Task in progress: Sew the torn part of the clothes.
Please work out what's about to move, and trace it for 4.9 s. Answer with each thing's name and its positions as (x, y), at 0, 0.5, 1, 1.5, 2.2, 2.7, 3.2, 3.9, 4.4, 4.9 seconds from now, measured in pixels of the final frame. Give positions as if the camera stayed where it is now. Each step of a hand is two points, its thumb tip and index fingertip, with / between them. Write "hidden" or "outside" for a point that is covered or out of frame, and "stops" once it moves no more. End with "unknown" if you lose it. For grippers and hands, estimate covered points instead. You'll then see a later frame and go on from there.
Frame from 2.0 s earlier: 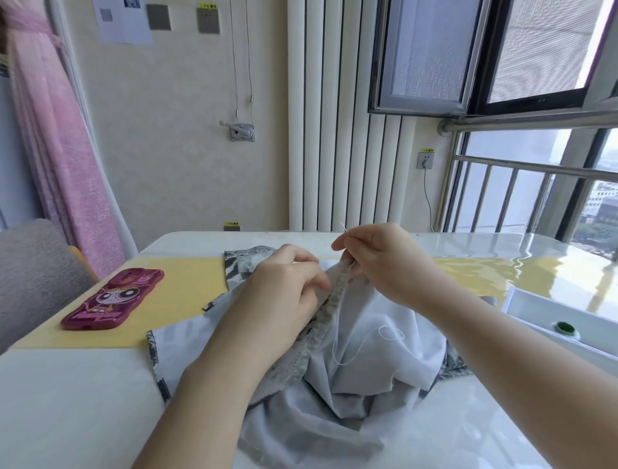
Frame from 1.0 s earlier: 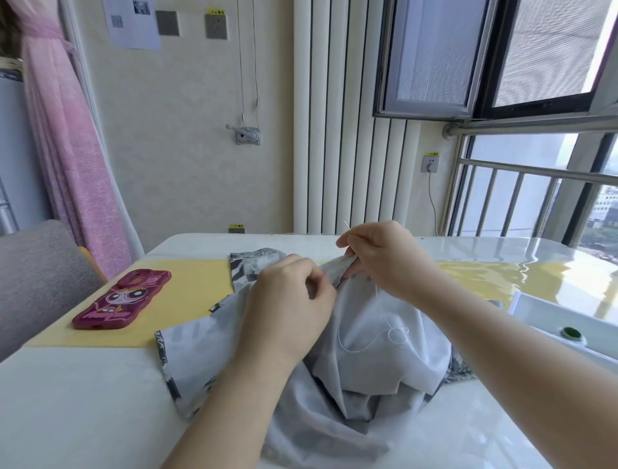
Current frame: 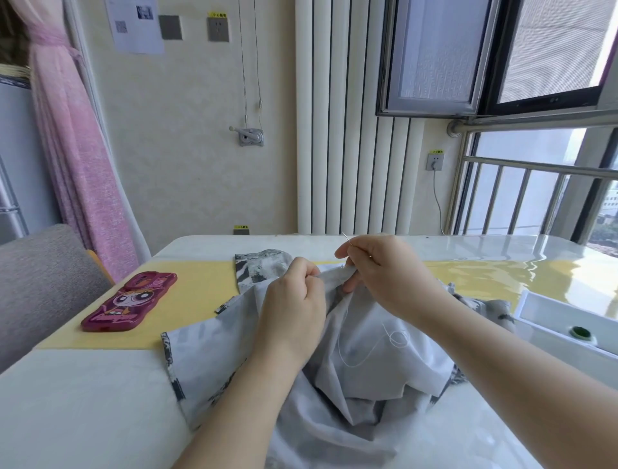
sewing needle with white thread: (347, 237) hidden hidden hidden (333, 276) (337, 260) (341, 243) (377, 204) (356, 195) (350, 204)
left hand: (307, 272)/(322, 283) (329, 269)/(331, 282) (326, 268)/(330, 274) (326, 266)/(329, 273) (328, 266)/(330, 277) (318, 260)/(323, 267) (331, 262)/(337, 267) (333, 264)/(339, 269) (332, 265)/(338, 268) (329, 264)/(334, 268)
right hand: (352, 245)/(335, 258) (364, 242)/(345, 250) (338, 290)/(342, 302) (338, 287)/(342, 300) (331, 275)/(335, 286) (327, 289)/(318, 289) (335, 238)/(342, 265) (365, 209)/(362, 212) (357, 202)/(365, 208) (360, 209)/(358, 223)

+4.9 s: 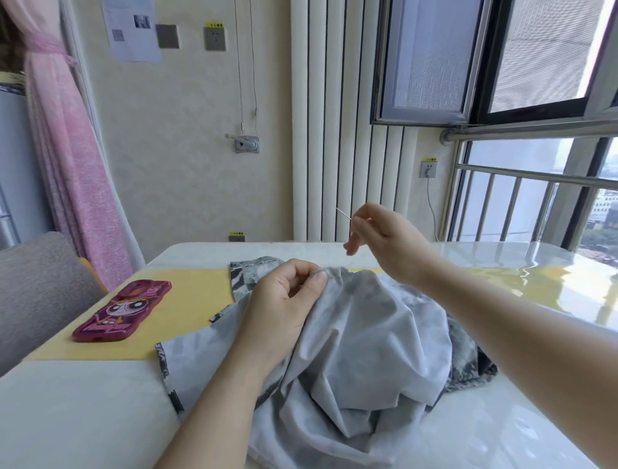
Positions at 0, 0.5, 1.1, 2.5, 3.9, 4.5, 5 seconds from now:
sewing needle with white thread: (345, 214) (345, 232) (345, 230) (341, 234) hidden hidden hidden
left hand: (324, 274)/(329, 278) (314, 268)/(315, 279) (329, 292)/(331, 300) (335, 277)/(334, 294) (335, 290)/(341, 295) stops
right hand: (355, 219)/(353, 233) (353, 238)/(355, 250) (357, 239)/(355, 252) (347, 244)/(347, 253) (364, 279)/(351, 287) stops

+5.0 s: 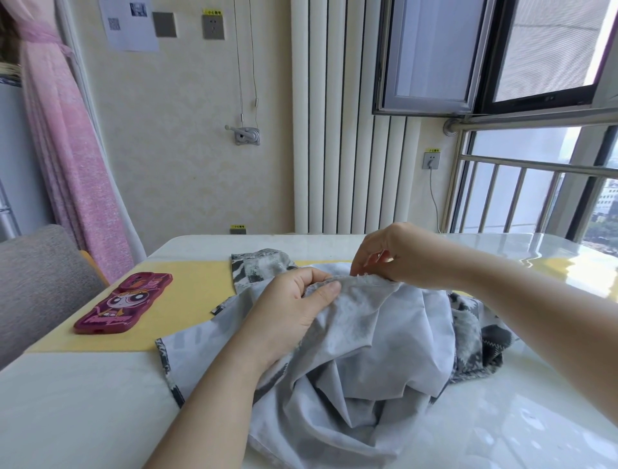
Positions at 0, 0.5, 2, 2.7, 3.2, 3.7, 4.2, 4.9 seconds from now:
sewing needle with white thread: hidden hidden hidden hidden (359, 249) (386, 212) (361, 239) (352, 226)
left hand: (338, 282)/(343, 290) (339, 283)/(344, 290) (314, 273)/(323, 279) (316, 270)/(326, 278) (317, 272)/(325, 281) (315, 269)/(321, 281) (312, 265)/(320, 269) (308, 271)/(313, 279)
right hand: (362, 269)/(349, 278) (362, 269)/(351, 277) (355, 205)/(363, 213) (325, 234)/(341, 251) (329, 283)/(342, 283) (326, 236)/(346, 251) (336, 263)/(335, 256) (359, 239)/(339, 256)

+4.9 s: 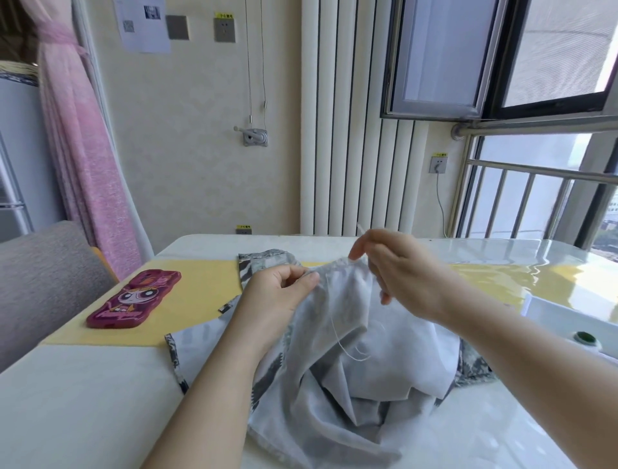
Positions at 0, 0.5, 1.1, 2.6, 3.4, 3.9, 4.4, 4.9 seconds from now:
grey garment with camouflage pattern: (346, 353) (342, 356) (343, 354) (327, 370) (349, 397) (350, 396) (355, 397) (349, 394)
sewing needle with white thread: (361, 230) (357, 229) (353, 229) (374, 295) (367, 286) (379, 287) (371, 279) (381, 281)
left hand: (316, 273)/(321, 281) (317, 270)/(321, 276) (300, 270)/(313, 268) (248, 424)/(243, 450) (367, 335)/(337, 339) (332, 336)/(344, 343) (345, 336)/(325, 356) (324, 328)/(312, 345)
right hand: (367, 243)/(348, 259) (347, 256)/(339, 283) (347, 264)/(371, 255) (371, 320)/(403, 324) (364, 315)/(410, 322) (364, 316)/(416, 321) (364, 305)/(407, 309) (366, 316)/(418, 312)

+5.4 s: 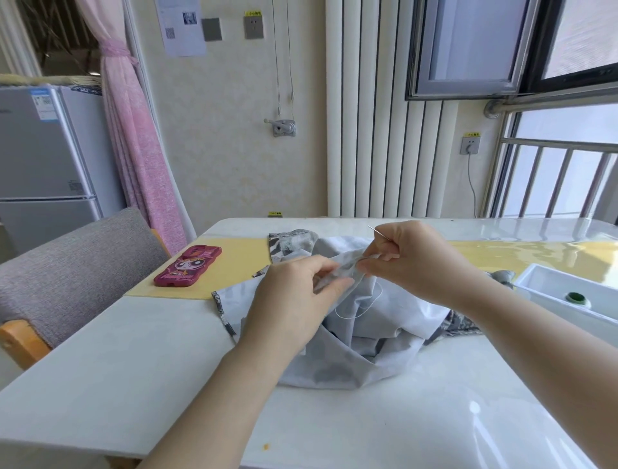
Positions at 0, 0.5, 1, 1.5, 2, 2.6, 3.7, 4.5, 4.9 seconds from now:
sewing needle with white thread: (376, 231) (379, 230) (396, 223) (351, 275) (348, 276) (336, 269) (351, 239) (406, 158) (352, 196)
left hand: (349, 275)/(347, 267) (341, 262)/(346, 270) (336, 264)/(344, 267) (335, 265)/(341, 270) (334, 264)/(340, 269) (328, 262)/(336, 267) (330, 276)/(336, 280) (326, 266)/(330, 275) (324, 266)/(330, 275)
right hand: (364, 265)/(401, 255) (361, 266)/(400, 254) (391, 225)/(400, 256) (357, 280)/(355, 308) (354, 283)/(349, 308) (339, 270)/(335, 280) (350, 213)/(351, 224) (402, 169)/(395, 174) (360, 203)/(362, 214)

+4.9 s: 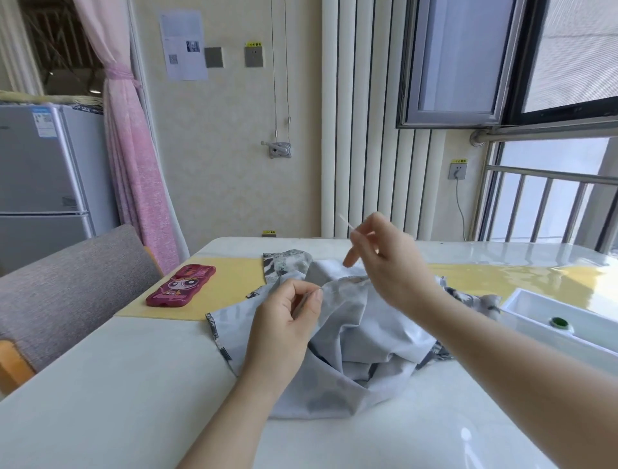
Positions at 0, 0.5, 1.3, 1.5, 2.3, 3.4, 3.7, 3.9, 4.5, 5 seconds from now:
grey garment with camouflage pattern: (344, 337) (339, 340) (341, 341) (339, 341) (339, 345) (343, 341) (341, 342) (330, 343) (343, 344) (340, 343)
sewing needle with white thread: (346, 222) (337, 266) hidden hidden hidden hidden (397, 241) (375, 286) (368, 263) hidden
left hand: (319, 290)/(324, 299) (324, 315)/(330, 321) (321, 316)/(325, 324) (321, 317)/(326, 325) (329, 301)/(339, 305) (319, 288)/(327, 297) (317, 287)/(322, 299) (309, 285)/(316, 297) (317, 291)/(325, 297) (314, 295)/(319, 303)
right hand: (354, 230)/(355, 240) (347, 269)/(350, 276) (355, 296)/(342, 310) (352, 296)/(339, 310) (328, 314)/(323, 312) (340, 254)/(353, 272) (354, 255)/(364, 269) (352, 321)/(359, 329) (343, 282)/(345, 279) (354, 283)/(366, 288)

